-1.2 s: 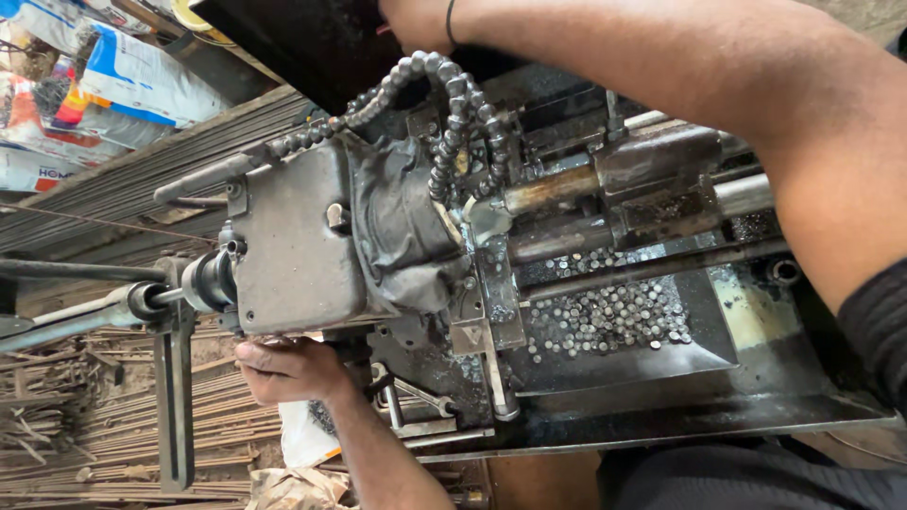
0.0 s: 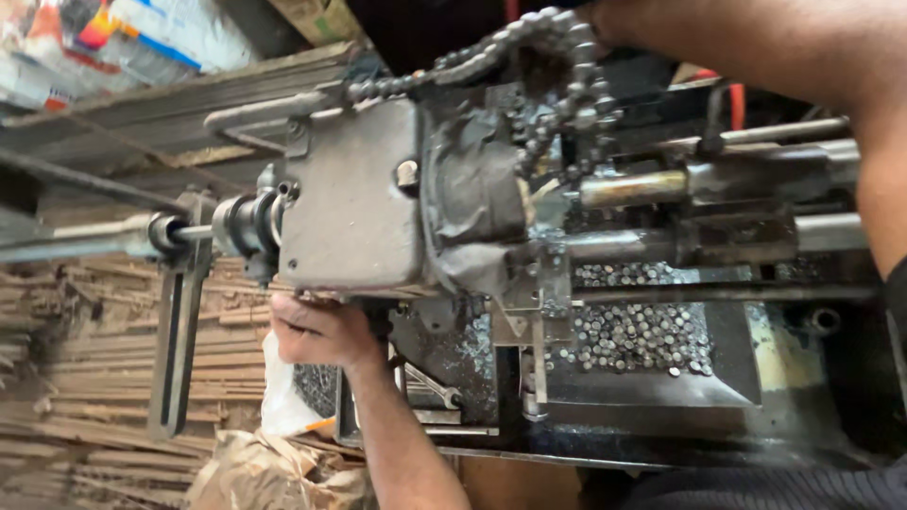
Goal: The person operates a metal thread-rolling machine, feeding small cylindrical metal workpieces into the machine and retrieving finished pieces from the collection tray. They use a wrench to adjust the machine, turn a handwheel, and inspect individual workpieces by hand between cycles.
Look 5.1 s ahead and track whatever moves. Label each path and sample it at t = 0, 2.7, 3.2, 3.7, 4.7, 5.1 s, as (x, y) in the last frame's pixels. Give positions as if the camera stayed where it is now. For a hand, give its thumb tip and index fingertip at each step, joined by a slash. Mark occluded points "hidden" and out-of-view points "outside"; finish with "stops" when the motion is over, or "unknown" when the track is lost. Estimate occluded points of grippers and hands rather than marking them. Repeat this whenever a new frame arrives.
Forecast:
left hand: (276, 297)/(300, 295) (289, 278)/(307, 274) (290, 274)/(310, 270) (287, 264)/(310, 263) (535, 396)/(519, 385) (565, 287)/(552, 266)

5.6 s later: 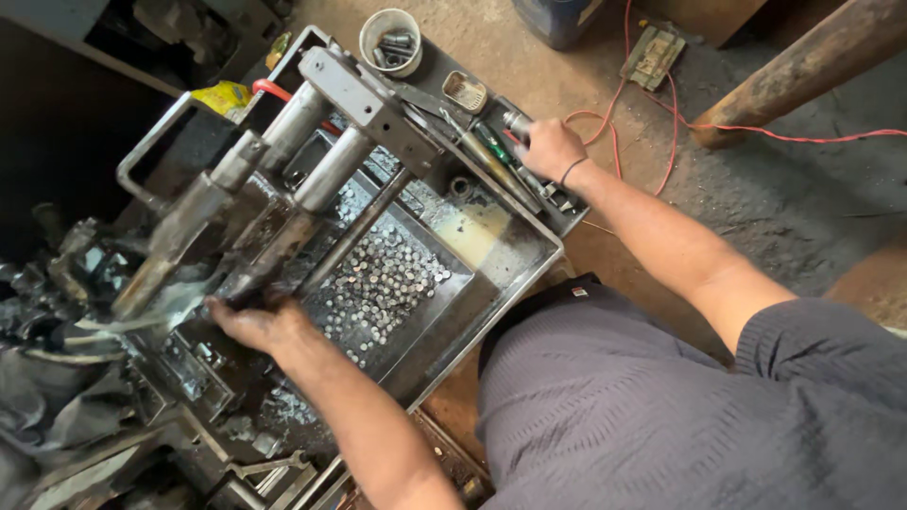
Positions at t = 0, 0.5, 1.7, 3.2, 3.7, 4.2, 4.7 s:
metal micrometer: (558, 198) (519, 172) (513, 218) stops
left hand: (203, 295)/(208, 268) (218, 272)/(217, 261) (217, 270)/(212, 247) (226, 264)/(219, 249) (232, 265)/(221, 254) (227, 265)/(220, 254) (277, 282)/(272, 272)
right hand: (519, 147)/(526, 144) (504, 169)/(522, 156) (509, 191)/(506, 196) stops

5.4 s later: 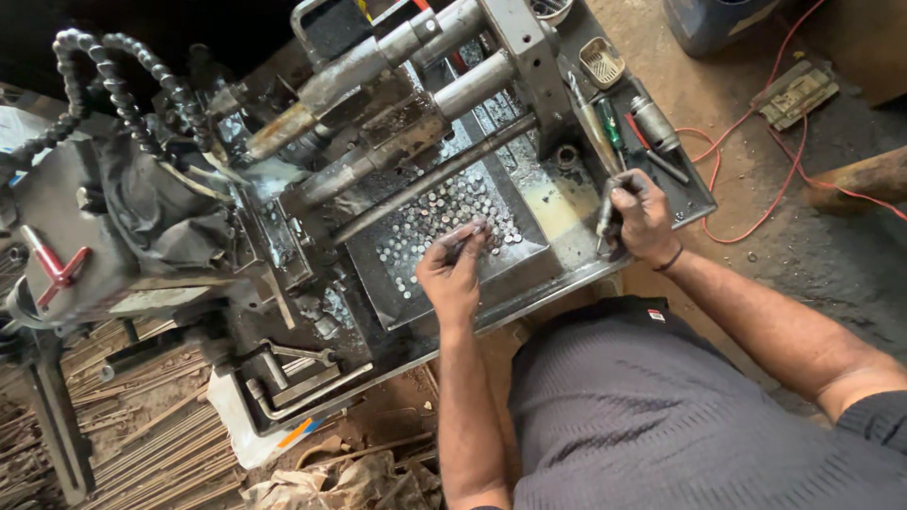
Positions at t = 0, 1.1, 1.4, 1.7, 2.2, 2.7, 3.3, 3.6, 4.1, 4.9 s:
metal micrometer: (609, 220) (516, 202) (495, 205) (492, 196) (486, 194) (483, 192) (470, 194) (481, 240) (474, 225) (474, 201)
small round metal workpiece: (479, 227) (484, 235) (490, 242) (489, 241) (486, 236) (479, 232) hidden hidden hidden hidden
left hand: (477, 237)/(473, 228) (478, 245)/(472, 235) (487, 252)/(479, 241) (484, 251)/(478, 241) (484, 246)/(478, 235) (476, 243)/(471, 225) (437, 209)/(416, 185) (440, 156)/(420, 124) (375, 193)/(364, 178) (323, 172)/(326, 165)
right hand: (615, 189)/(609, 191) (520, 157)/(504, 168) (491, 150)/(468, 163) (493, 143)/(468, 155) (474, 144)/(474, 136) (469, 148)/(462, 140) (472, 151)/(459, 155) (467, 196)/(454, 179) (467, 170)/(459, 189) (457, 185)/(464, 180)

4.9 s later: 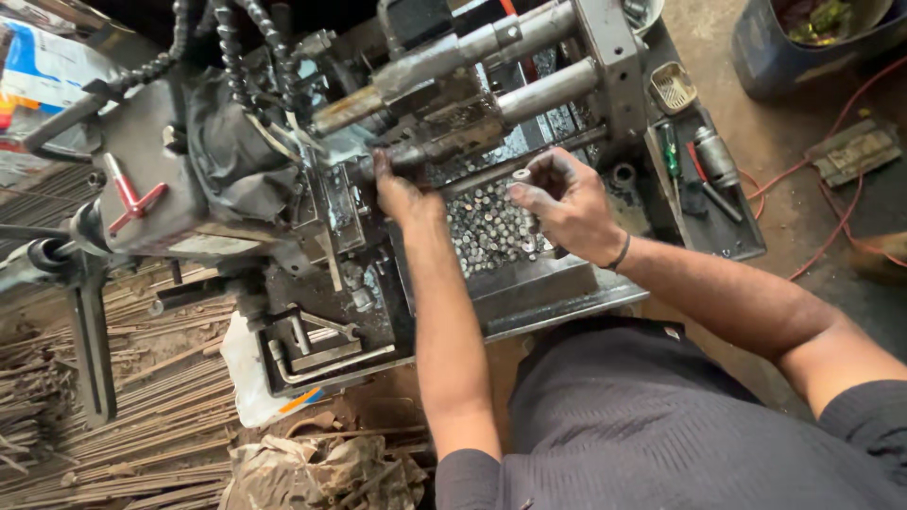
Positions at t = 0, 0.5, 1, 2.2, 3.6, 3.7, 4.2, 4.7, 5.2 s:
metal micrometer: (530, 203) (598, 221) (642, 242) (643, 241) (646, 241) (645, 241) (645, 241) (641, 243) (635, 244)
left hand: (379, 152)/(382, 146) (383, 136)/(382, 127) (388, 136)/(388, 127) (386, 140)/(380, 129) (391, 140)/(381, 130) (390, 140)/(378, 128) (387, 138)/(379, 127) (424, 184)/(417, 173) (493, 234)/(491, 225)
right hand: (517, 184)/(523, 181) (607, 188)/(591, 187) (653, 211)/(639, 208) (660, 216)/(648, 211) (660, 216)/(649, 212) (660, 215)/(650, 211) (659, 213)/(648, 208) (652, 215)/(642, 211) (647, 218)/(636, 213)

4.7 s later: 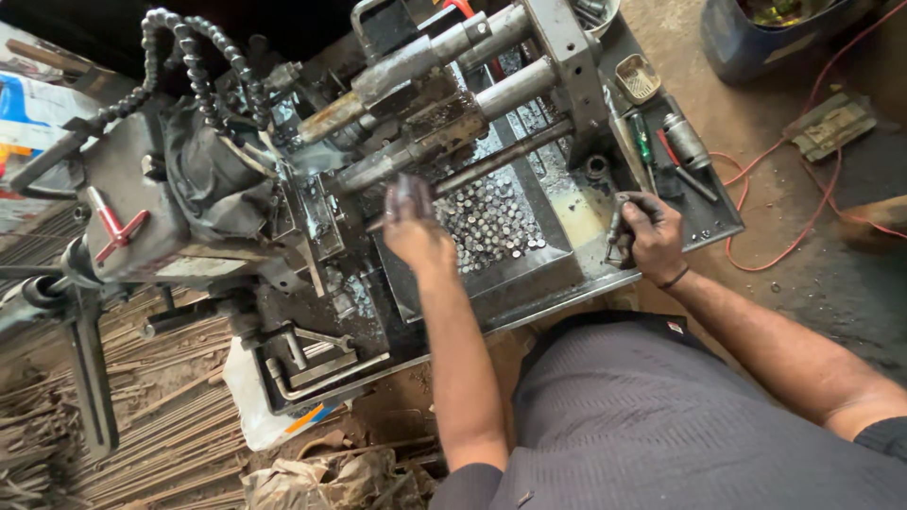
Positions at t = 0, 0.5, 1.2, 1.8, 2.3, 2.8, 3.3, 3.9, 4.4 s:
metal micrometer: (619, 231) (614, 233) (614, 232) (555, 214) (505, 209) (509, 212) (511, 204) (521, 203) (529, 216)
small round metal workpiece: hidden hidden hidden (490, 235) (502, 252) (506, 249) (503, 245) (500, 246) (492, 246)
left hand: (403, 192)/(396, 182) (476, 236)/(474, 227) (484, 242)/(485, 241) (484, 248)/(480, 236) (500, 259)/(493, 250) (505, 259)/(500, 248) (500, 254)/(498, 237) (502, 259)/(491, 240) (494, 259)/(482, 241)
right hand: (627, 203)/(617, 200) (623, 206)/(612, 203) (622, 208)/(611, 204) (562, 177)/(542, 183) (512, 161)/(484, 169) (499, 168)/(502, 156) (508, 161)/(498, 161) (514, 202)/(525, 174) (543, 203)/(518, 189)

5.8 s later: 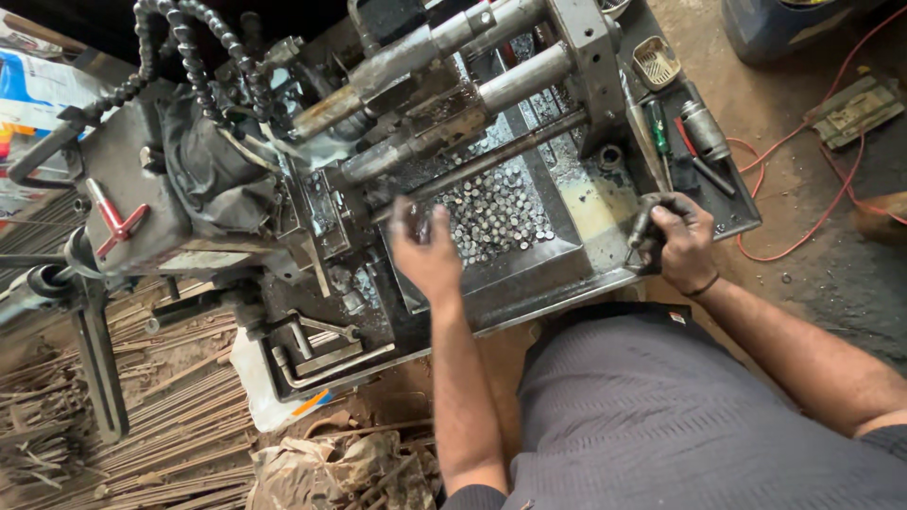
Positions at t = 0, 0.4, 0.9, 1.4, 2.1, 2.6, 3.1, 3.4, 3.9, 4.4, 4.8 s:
left hand: (438, 210)/(407, 198) (363, 154)/(368, 146) (357, 130)/(359, 117) (361, 131)/(361, 119) (359, 131)/(358, 118) (363, 133)/(361, 119) (369, 135)/(362, 127) (368, 132)/(360, 125) (368, 133)/(365, 126) (404, 168)/(398, 157) (489, 224)/(480, 208)

